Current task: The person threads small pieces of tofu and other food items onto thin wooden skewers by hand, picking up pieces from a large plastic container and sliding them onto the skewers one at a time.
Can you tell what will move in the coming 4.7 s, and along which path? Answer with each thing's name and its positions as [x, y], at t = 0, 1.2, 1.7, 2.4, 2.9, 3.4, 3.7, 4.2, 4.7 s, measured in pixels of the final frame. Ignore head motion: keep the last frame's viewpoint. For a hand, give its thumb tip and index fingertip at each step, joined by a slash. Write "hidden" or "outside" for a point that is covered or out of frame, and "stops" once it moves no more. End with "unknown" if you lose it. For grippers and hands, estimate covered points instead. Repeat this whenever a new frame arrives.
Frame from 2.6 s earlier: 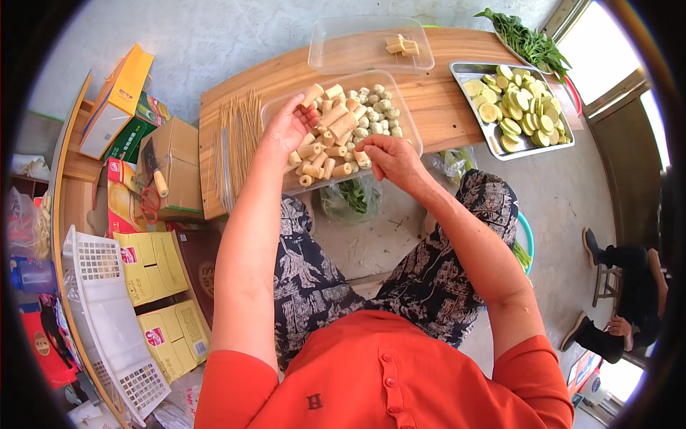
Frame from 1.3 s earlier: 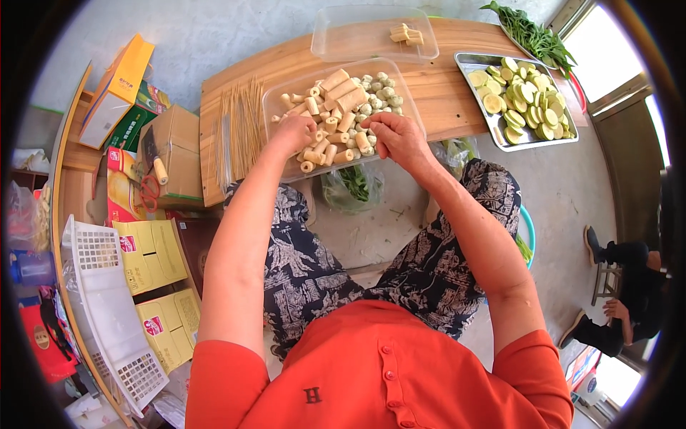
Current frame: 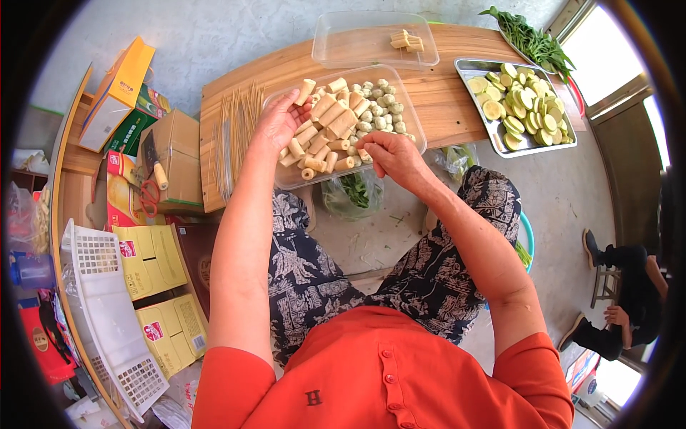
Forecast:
wooden skewer with tofu rolls: [333, 115] [328, 108] [329, 108] [317, 103] [326, 89] [389, 34] [405, 39] stops
tofu roll piece: [323, 106] [318, 97] [320, 98] [306, 91] [318, 80] [384, 29] [400, 38] hidden hidden
tofu roll piece: [304, 91] [308, 89] [311, 90] [296, 85] [311, 73] [380, 23] [398, 34] hidden hidden
left hand: [296, 88]/[303, 92] [307, 92]/[309, 90] [312, 93]/[315, 90] [307, 92]/[300, 84] [286, 90]/[285, 89] [295, 87]/[297, 83] [310, 91]/[312, 87] [239, 99]/[244, 96] [233, 192]/[232, 194]
right hand: [369, 147]/[364, 151] [368, 146]/[361, 148] [366, 145]/[360, 148] [364, 146]/[360, 147] [370, 135]/[365, 141] [407, 59]/[402, 63] [424, 54]/[423, 58] [433, 91]/[431, 88] [384, 135]/[376, 135]

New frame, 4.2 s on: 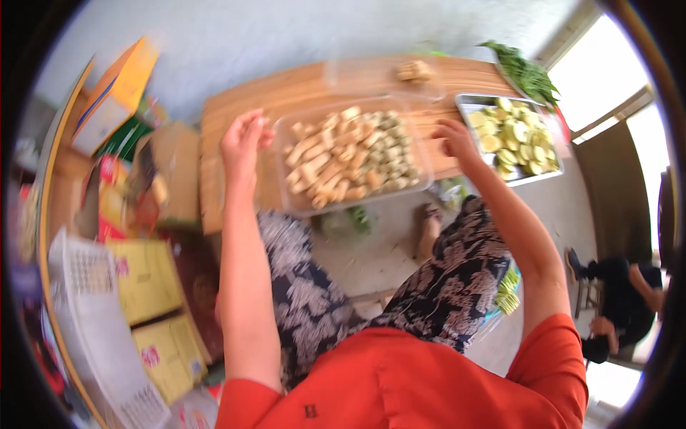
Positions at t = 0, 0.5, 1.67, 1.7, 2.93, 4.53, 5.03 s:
wooden skewer: hidden hidden [347, 182] [361, 184] [347, 169] hidden [359, 161]
tofu roll piece: hidden hidden hidden hidden [309, 129] [321, 126] [345, 137]
left hand: [259, 119]/[262, 115] [233, 213]/[232, 215] [335, 196]/[332, 199] [354, 202]/[350, 205] [303, 129]/[306, 130] [313, 127]/[311, 126] [337, 136]/[333, 129]
right hand: [440, 127]/[436, 123] [396, 168]/[387, 167] [394, 161]/[383, 162] [396, 157]/[384, 158] [379, 193]/[368, 192] unknown

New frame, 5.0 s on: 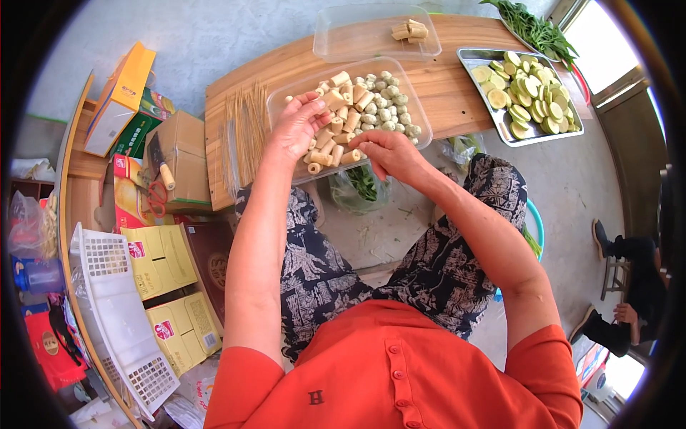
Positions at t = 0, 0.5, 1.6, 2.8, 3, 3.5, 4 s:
wooden skewer: [343, 123] [356, 112] [335, 126] [348, 112] [345, 113] [332, 129] [330, 130]
tofu roll piece: [330, 102] [353, 101] [338, 123] [348, 110] [345, 112] [335, 127] [333, 129]
tofu roll piece: hidden hidden [303, 98] [340, 100] [337, 103] [326, 118] [322, 121]
tofu roll piece: hidden hidden hidden hidden [288, 125] [293, 108] [297, 105]
left hand: [321, 101]/[317, 96] [309, 128]/[307, 127] [295, 99]/[298, 101] [301, 135]/[301, 131] [294, 149]/[294, 143] [289, 110]/[291, 110] [290, 107]/[295, 109]
right hand: [365, 147]/[355, 151] [373, 132]/[364, 138] [366, 149]/[359, 157] [371, 139]/[363, 144] [370, 141]/[364, 145] [366, 152]/[360, 158] [363, 153]/[356, 159]

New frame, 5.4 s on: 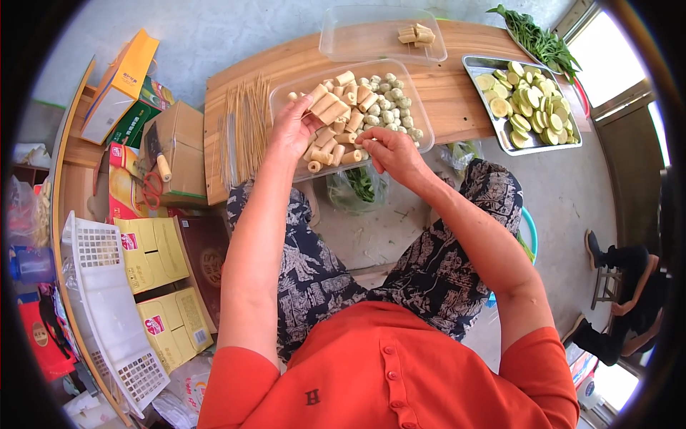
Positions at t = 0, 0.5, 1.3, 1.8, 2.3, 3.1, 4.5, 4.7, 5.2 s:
wooden skewer: [337, 116] [350, 100] [349, 108] [328, 119] [328, 117] [330, 114] [324, 104] [323, 102] [316, 102]
tofu roll piece: [333, 112] [349, 100] [346, 107] [331, 118] [332, 116] [333, 114] [318, 104] stops
tofu roll piece: [324, 104] [340, 90] [335, 97] [319, 109] [320, 108] [321, 105] [307, 97] stops
tofu roll piece: [315, 95] [332, 82] [325, 89] [308, 102] [309, 100] [311, 98] [297, 90] [300, 89] [301, 85]
left hand: [310, 95]/[313, 94] [325, 126]/[321, 128] [286, 86]/[291, 87] [277, 89]/[284, 91] [278, 86]/[286, 89] [295, 87]/[298, 87] [285, 92]/[284, 88] [288, 91]/[289, 86] [292, 85]/[294, 85]
right hand: [366, 144]/[360, 146] [378, 130]/[370, 133] [379, 139]/[373, 142] [367, 146]/[361, 148] unknown

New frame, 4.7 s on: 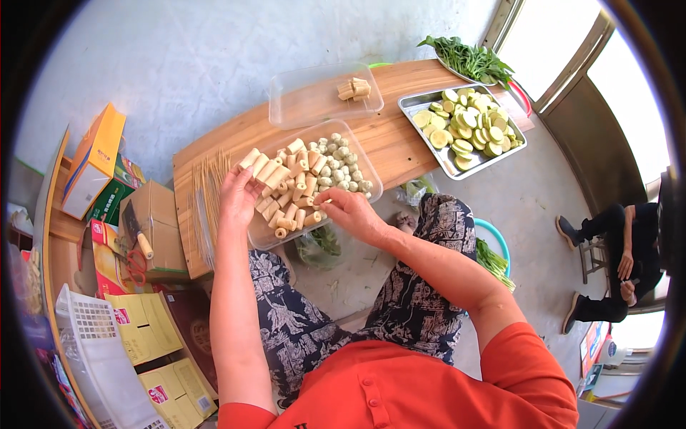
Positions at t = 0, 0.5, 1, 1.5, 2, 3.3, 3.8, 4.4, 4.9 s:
wooden skewer: [279, 178] [277, 178] [272, 171] [288, 158] [327, 100] [332, 94] stops
tofu roll piece: [277, 177] [278, 175] [274, 169] [289, 157] [327, 101] hidden hidden hidden hidden
tofu roll piece: [267, 171] [268, 168] [264, 163] [280, 149] [323, 96] hidden hidden hidden hidden
tofu roll piece: [258, 165] [259, 161] [255, 157] [273, 143] [320, 92] hidden hidden hidden hidden
tofu roll piece: [249, 159] [252, 154] [250, 150] [266, 136] [316, 90] hidden hidden hidden hidden
left hand: [249, 166]/[248, 161] [251, 161]/[253, 160] [264, 162]/[250, 153] [255, 161]/[243, 159] [253, 168]/[241, 157] [235, 175]/[242, 179] [234, 194]/[239, 204] [250, 202]/[253, 206] [252, 202]/[254, 206]
right hand: [325, 206]/[320, 202] [324, 206]/[319, 202] [319, 203]/[315, 199] [326, 188]/[322, 186] [341, 116]/[341, 121] [419, 180]/[418, 180] [418, 192]/[421, 197] [407, 263]/[394, 270] [408, 280]/[400, 286]

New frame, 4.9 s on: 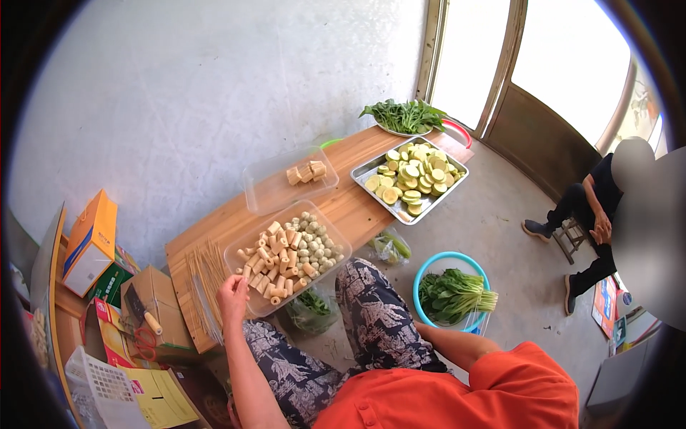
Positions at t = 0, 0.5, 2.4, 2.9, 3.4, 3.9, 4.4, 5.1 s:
wooden skewer: hidden hidden [207, 329] [286, 304] [337, 253] [308, 246] [309, 257] [280, 277]
tofu roll piece: hidden hidden hidden hidden hidden [258, 253] [252, 246] [241, 247]
left hand: [243, 279]/[245, 282] [231, 276]/[234, 282] [216, 343]/[219, 344] [240, 320]/[244, 320] [292, 308]/[291, 306] [269, 268]/[263, 253] [246, 248]/[245, 245] [233, 247]/[238, 250]
right hand: [394, 324]/[388, 331] [395, 281]/[393, 285] [365, 269]/[360, 268] [339, 267]/[332, 264] [335, 248]/[325, 253] [308, 246]/[300, 251] [311, 259]/[304, 263] [298, 283]/[293, 288]

